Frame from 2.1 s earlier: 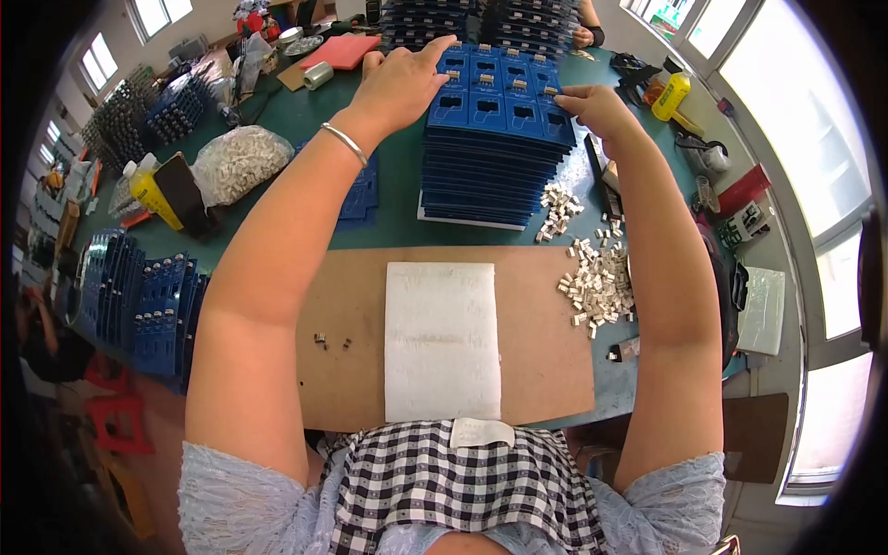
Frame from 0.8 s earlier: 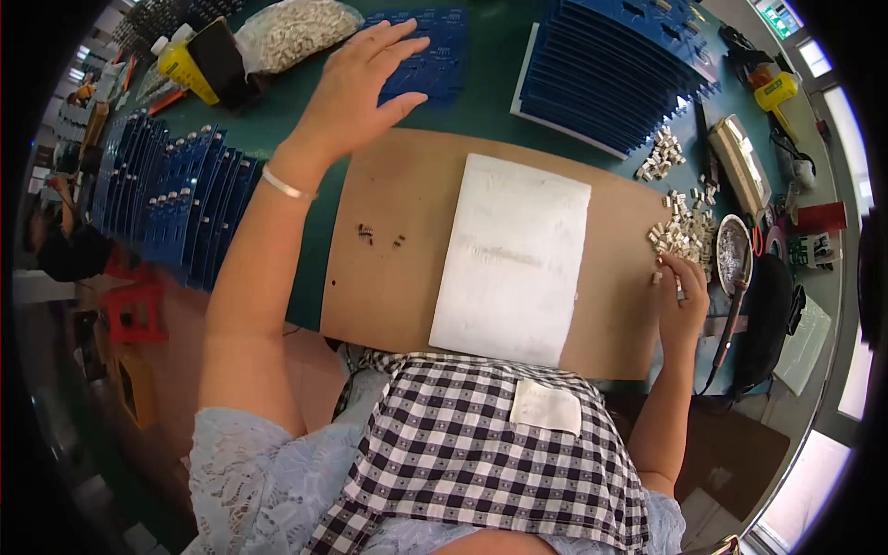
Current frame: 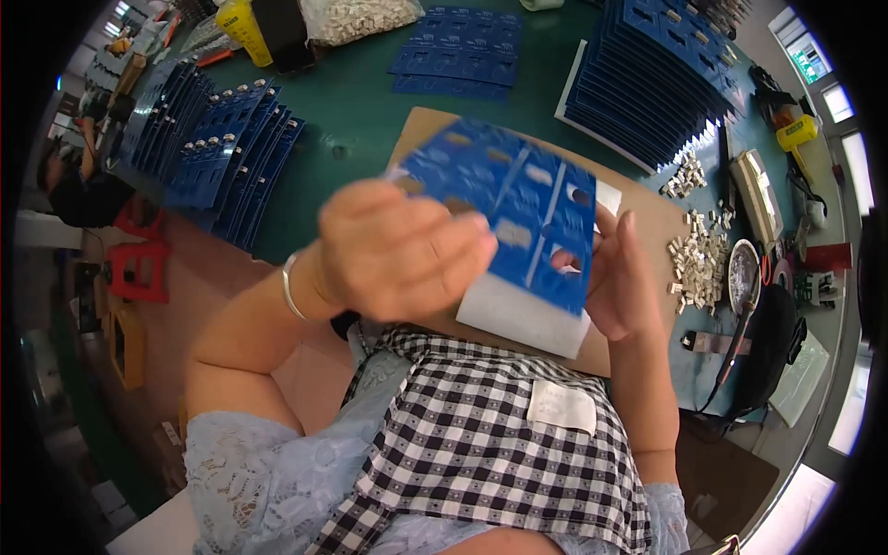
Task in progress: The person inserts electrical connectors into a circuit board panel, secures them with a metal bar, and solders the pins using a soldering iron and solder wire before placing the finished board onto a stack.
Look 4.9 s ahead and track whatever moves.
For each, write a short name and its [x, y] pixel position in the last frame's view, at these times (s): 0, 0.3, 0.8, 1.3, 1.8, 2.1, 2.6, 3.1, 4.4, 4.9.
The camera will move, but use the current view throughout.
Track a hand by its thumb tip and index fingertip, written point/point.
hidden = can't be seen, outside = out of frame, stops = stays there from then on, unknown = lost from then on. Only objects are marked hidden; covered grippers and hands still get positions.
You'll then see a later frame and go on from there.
blue circuit board panel: [499, 208] [558, 234] [549, 242] [549, 242] [549, 242] [549, 242] [549, 242] [549, 242] [538, 257] [541, 253]
small white connector: hidden hidden hidden hidden hidden hidden hidden hidden [649, 242] [604, 197]
tiny black electronic component: hidden hidden hidden hidden hidden hidden hidden hidden [484, 288] [503, 264]
left hand: [457, 231]/[473, 228] [422, 274]/[436, 216] [410, 220]/[421, 175] [400, 177]/[405, 164] [399, 177]/[413, 169] [396, 180]/[420, 176] [403, 204]/[428, 201] [409, 217]/[426, 207] [486, 283]/[495, 276] [506, 253]/[517, 244]
right hand: [609, 225]/[578, 206] [622, 233]/[616, 206] [644, 281]/[649, 253] [660, 286]/[661, 267] [658, 287]/[660, 267] [659, 294]/[660, 276] [658, 292]/[660, 274] [689, 315]/[691, 299] [646, 248]/[642, 234] [600, 212]/[594, 202]

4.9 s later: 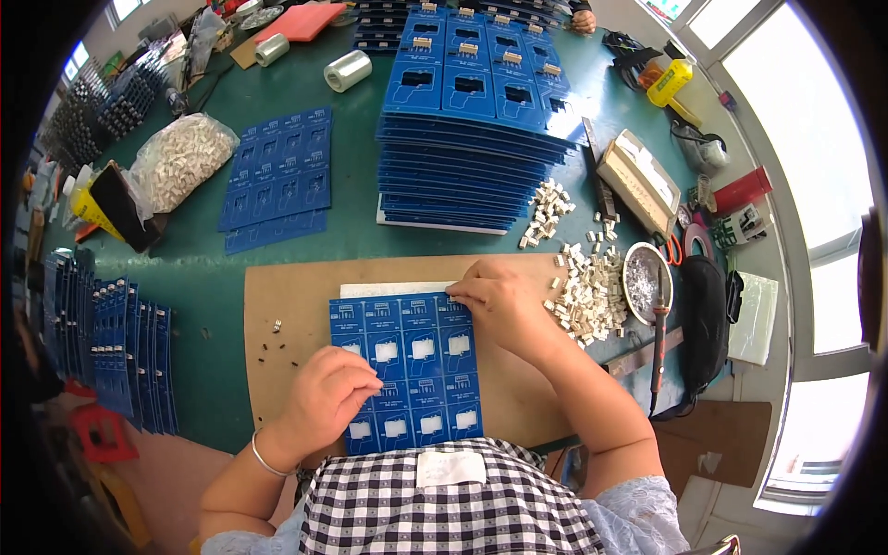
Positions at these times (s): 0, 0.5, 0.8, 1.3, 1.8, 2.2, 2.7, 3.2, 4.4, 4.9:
small white connector: hidden hidden hidden hidden hidden hidden [513, 355] [504, 341] [421, 298] [417, 298]
tiny black electronic component: [380, 390] [398, 354] [438, 309] hidden hidden hidden hidden [441, 302] hidden hidden
left hand: [373, 388]/[377, 382] [383, 360]/[391, 352] [418, 311]/[437, 306] [437, 295]/[456, 272] [433, 314]/[471, 287] [431, 312]/[479, 269] [277, 307]/[273, 273] [250, 323]/[246, 302] [280, 332]/[274, 331] [274, 334]/[271, 334]
right hand: [460, 300]/[451, 291] [460, 308]/[450, 296] [480, 300]/[469, 277] [572, 302]/[570, 286] [577, 295]/[575, 283] [556, 282]/[550, 275] [525, 354]/[522, 342] [522, 345]/[517, 338] [437, 295]/[435, 291] [427, 300]/[430, 298]

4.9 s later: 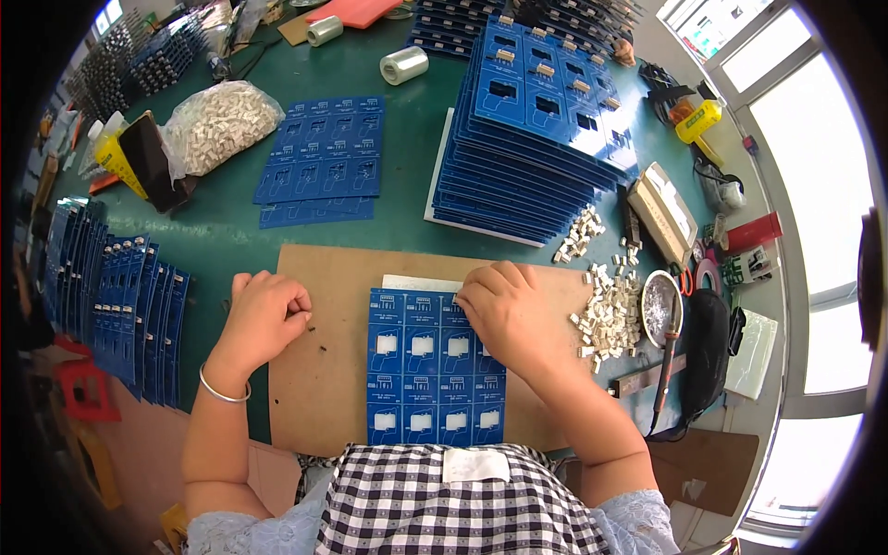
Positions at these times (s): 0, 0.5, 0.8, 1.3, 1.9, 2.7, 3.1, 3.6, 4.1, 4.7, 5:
small white connector: hidden hidden hidden hidden [561, 316] hidden hidden [427, 296] stops
tiny black electronic component: [305, 309] [309, 312] [295, 307] [439, 304] [439, 310] hidden hidden hidden hidden hidden hidden
left hand: [300, 315]/[298, 315] [301, 315]/[304, 315] [291, 308]/[291, 305] [422, 305]/[437, 299] [433, 309]/[430, 306] [451, 304]/[448, 301] [461, 302]/[459, 296] [316, 311]/[313, 288] [283, 306]/[280, 297] [294, 315]/[294, 308] [282, 309]/[279, 307]
right hand: [463, 300]/[466, 298] [467, 312]/[467, 304] [521, 304]/[521, 285] [584, 278]/[580, 273] [556, 324]/[559, 312] [571, 307]/[569, 294] [574, 281]/[571, 278] [440, 291]/[442, 287] [430, 295]/[434, 293] [447, 303]/[447, 285] [582, 301]/[582, 293]

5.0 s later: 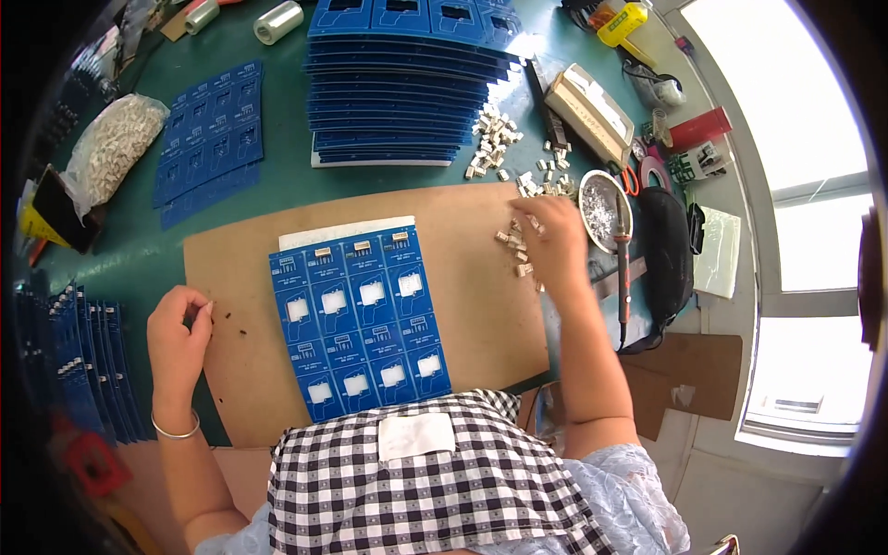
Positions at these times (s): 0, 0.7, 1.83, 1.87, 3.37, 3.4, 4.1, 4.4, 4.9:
small white connector: hidden [502, 254] [451, 289] [453, 293] [411, 321] [411, 321] [411, 317] [424, 323] [415, 323]
tiny black electronic component: [211, 302] [313, 266] hidden hidden hidden hidden hidden hidden hidden
tiny black electronic component: hidden hidden hidden hidden hidden hidden hidden [217, 328] [236, 332]
left hand: [202, 309]/[198, 309] [306, 270]/[304, 261] [299, 275]/[299, 268] [294, 276]/[295, 267] [216, 296]/[210, 280] [214, 298]/[208, 282] [192, 335]/[183, 323] [209, 340]/[203, 331] [225, 340]/[224, 333]
right hand: [508, 217]/[506, 208] [507, 252]/[495, 237] [456, 303]/[450, 280] [455, 305]/[449, 281] [431, 333]/[425, 316] [431, 333]/[425, 317] [422, 319]/[424, 313] [437, 322]/[437, 315] [506, 294]/[502, 279]

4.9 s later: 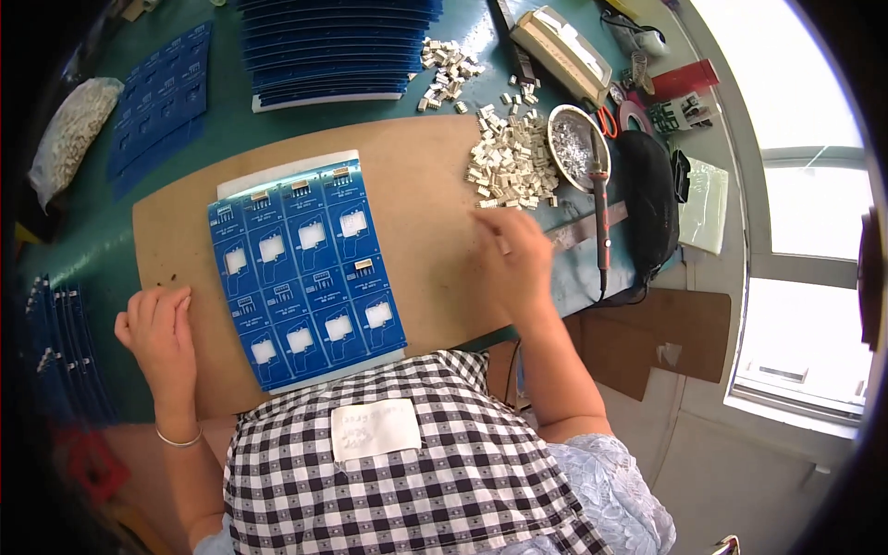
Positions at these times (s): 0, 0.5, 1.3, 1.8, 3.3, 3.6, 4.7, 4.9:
small white connector: hidden hidden [470, 235] [443, 244] [317, 279] [327, 278] stops
small white connector: hidden [462, 193] [462, 193] [462, 193] [462, 193] [463, 190] [445, 232] [437, 235]
tiny black electronic component: [189, 293] [344, 289] [355, 279] [358, 285] hidden hidden hidden hidden
tiny black electronic component: hidden hidden hidden hidden [177, 288] [179, 288] [322, 289] [325, 290]
left hand: [179, 302]/[177, 295] [334, 295]/[332, 287] [345, 287]/[347, 279] [351, 299]/[350, 273] [169, 294]/[165, 291] [180, 299]/[178, 285] [312, 296]/[307, 295] [316, 297]/[311, 294]
right hand: [475, 235]/[469, 218] [480, 228]/[482, 213] [466, 245]/[467, 231] [446, 256]/[449, 242] [347, 292]/[329, 274] [466, 207]/[464, 189] [450, 239]/[454, 230] [445, 243]/[448, 234]

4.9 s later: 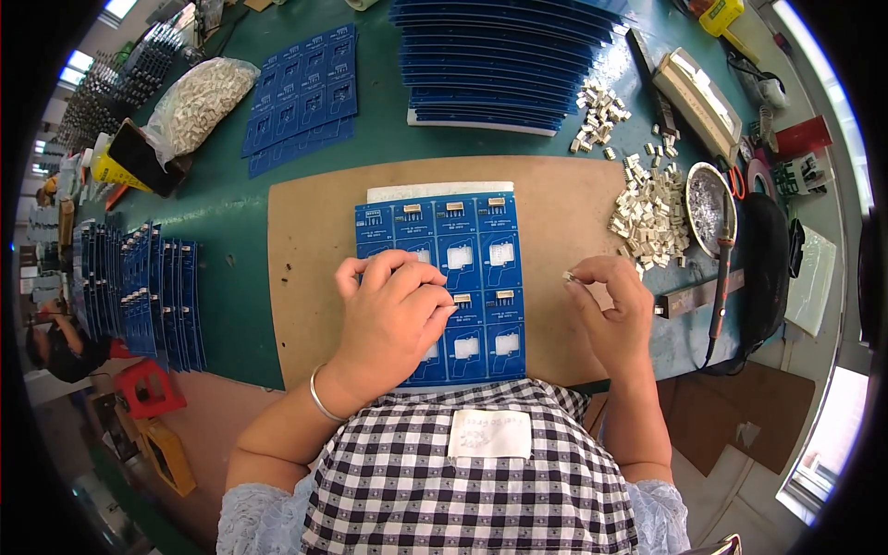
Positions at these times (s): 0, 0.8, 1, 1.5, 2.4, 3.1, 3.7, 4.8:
small white connector: [568, 275] [429, 295] [429, 295] [434, 295] [423, 301] stops
small white connector: hidden hidden hidden hidden hidden hidden [616, 214] [601, 246]
tiny black electronic component: hidden hidden hidden [295, 264] [295, 271] [391, 294] [402, 306] [409, 315]
left hand: [442, 311]/[439, 308] [331, 290]/[318, 280] [305, 285]/[294, 278] [281, 264]/[280, 257] [293, 276]/[290, 274] [376, 295]/[394, 288] [393, 303]/[404, 275] [405, 304]/[427, 279]
right hand: [574, 285]/[579, 277] [440, 295]/[441, 289] [437, 294]/[438, 288] [442, 294]/[442, 288] [444, 305]/[439, 298] outside [626, 229]/[620, 210] [602, 252]/[606, 236]

